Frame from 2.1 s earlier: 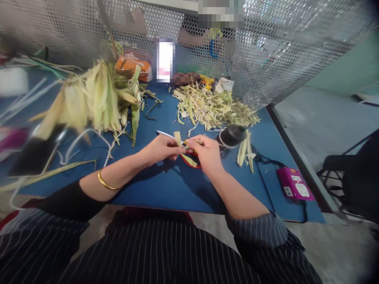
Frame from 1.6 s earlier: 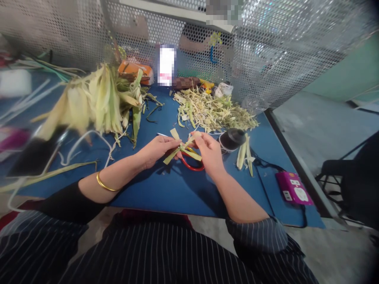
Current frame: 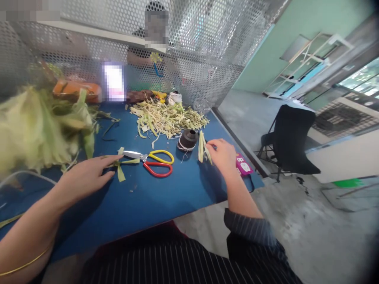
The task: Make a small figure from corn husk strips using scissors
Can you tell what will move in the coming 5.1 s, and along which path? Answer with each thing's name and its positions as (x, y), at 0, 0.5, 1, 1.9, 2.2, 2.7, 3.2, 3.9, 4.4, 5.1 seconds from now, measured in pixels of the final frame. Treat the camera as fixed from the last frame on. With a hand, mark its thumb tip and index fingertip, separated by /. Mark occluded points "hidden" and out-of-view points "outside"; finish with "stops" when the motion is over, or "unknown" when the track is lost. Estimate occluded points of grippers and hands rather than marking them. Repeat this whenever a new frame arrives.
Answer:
knotted corn husk figure: (120, 163) (111, 173) stops
pale tapered corn husk strip: (201, 147) (201, 147) (229, 115) (168, 116) (140, 152) (139, 167) (156, 140) (158, 138) (135, 136) (125, 128)
left hand: (115, 168)/(122, 155) (110, 170)/(114, 156) (124, 144)/(130, 141) (146, 133)/(151, 130) (137, 144)/(140, 145) (146, 152)/(143, 153) (147, 156)/(145, 159) (146, 154)/(147, 156) (132, 138)/(138, 143) (123, 135)/(128, 139)
right hand: (205, 146)/(204, 146) (205, 136)/(205, 139) (235, 100)/(232, 97) (176, 93)/(179, 98) (142, 134)/(145, 137) (141, 141)/(142, 142) (165, 123)/(165, 124) (168, 120)/(168, 123) (140, 154)/(132, 150) (161, 165)/(153, 155)

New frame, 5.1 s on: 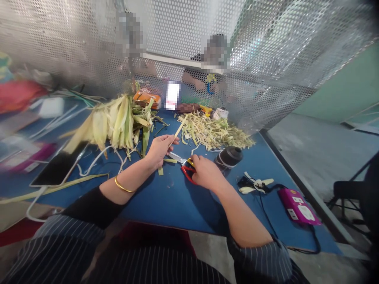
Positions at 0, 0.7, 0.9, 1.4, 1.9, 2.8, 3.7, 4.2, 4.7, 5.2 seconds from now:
red and yellow handled scissors: (186, 165) (205, 150) (203, 153) (206, 153) (194, 162) stops
pale tapered corn husk strip: (178, 131) (178, 127) (181, 129) (182, 134) (189, 135) (191, 147) (187, 150) (185, 145) (180, 146) (176, 144)
left hand: (177, 136)/(179, 141) (175, 135)/(174, 136) (176, 136)/(175, 136) (177, 138)/(177, 138) (185, 142)/(183, 138) (188, 149)/(192, 150) (189, 147)/(191, 153) (183, 148)/(185, 148) (183, 143)/(182, 143) (173, 132)/(175, 137)
right hand: (199, 172)/(193, 160) (199, 154)/(199, 146) (196, 156)/(198, 149) (199, 153)/(200, 149) (194, 156)/(196, 151) (202, 132)/(198, 137) (197, 134)/(193, 140) (186, 140)/(188, 144) (179, 148)/(182, 154) (178, 152)/(180, 152)

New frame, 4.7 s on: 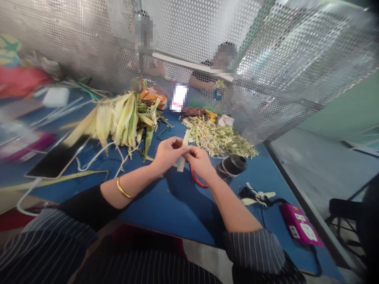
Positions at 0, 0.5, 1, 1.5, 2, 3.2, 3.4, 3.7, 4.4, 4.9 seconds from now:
pale tapered corn husk strip: (184, 149) (180, 147) (187, 149) (189, 144) (190, 132) (196, 131) (197, 132) (194, 132) (191, 133) (184, 133)
left hand: (188, 147)/(186, 146) (178, 134)/(179, 139) (177, 134)/(177, 140) (181, 134)/(179, 143) (193, 144)/(192, 151) (193, 146)/(192, 149) (194, 147)/(192, 149) (194, 149)/(191, 149) (195, 154)/(191, 153) (193, 150)/(186, 152)
right hand: (183, 152)/(185, 157) (182, 155)/(183, 155) (192, 161)/(184, 147) (199, 151)/(195, 149) (191, 160)/(183, 156) (194, 151)/(197, 149) (194, 151)/(196, 154) (194, 151)/(196, 154) (195, 153)/(195, 156) (195, 152)/(194, 150)

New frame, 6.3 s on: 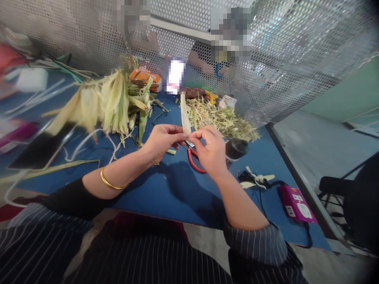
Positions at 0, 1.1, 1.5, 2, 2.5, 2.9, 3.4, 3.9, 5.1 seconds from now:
pale tapered corn husk strip: (185, 114) (186, 115) (182, 117) (182, 117) (187, 120) (192, 116) (189, 118) (186, 118) (188, 121)
right hand: (192, 137)/(191, 141) (194, 135)/(193, 140) (191, 137)/(190, 139) (197, 136)/(196, 133) (195, 139)/(193, 140) (195, 137)/(195, 139) (195, 137)/(197, 138) (195, 137)/(194, 138) (195, 137)/(193, 138)

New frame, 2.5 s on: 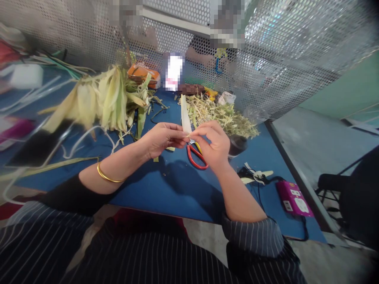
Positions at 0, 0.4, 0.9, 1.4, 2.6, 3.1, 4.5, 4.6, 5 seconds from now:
pale tapered corn husk strip: (185, 116) (191, 112) (187, 115) (184, 114) (187, 118) (192, 117) (193, 122) (193, 123) (193, 119)
right hand: (194, 135)/(192, 136) (194, 133)/(193, 135) (194, 133)/(195, 134) (194, 133)/(192, 134) (194, 133)/(191, 134) (195, 133)/(196, 133) stops

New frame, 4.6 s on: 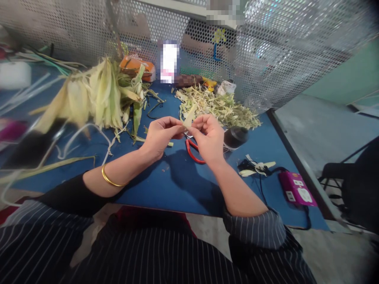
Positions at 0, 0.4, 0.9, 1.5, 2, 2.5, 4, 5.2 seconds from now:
pale tapered corn husk strip: (190, 115) (189, 111) (185, 111) (186, 117) (183, 116) (182, 116) (187, 122) (186, 121)
right hand: (190, 127)/(196, 124) (191, 125)/(195, 126) (190, 127)/(188, 128) (191, 126)/(193, 122) (192, 125)/(196, 120) (191, 127)/(190, 128) stops

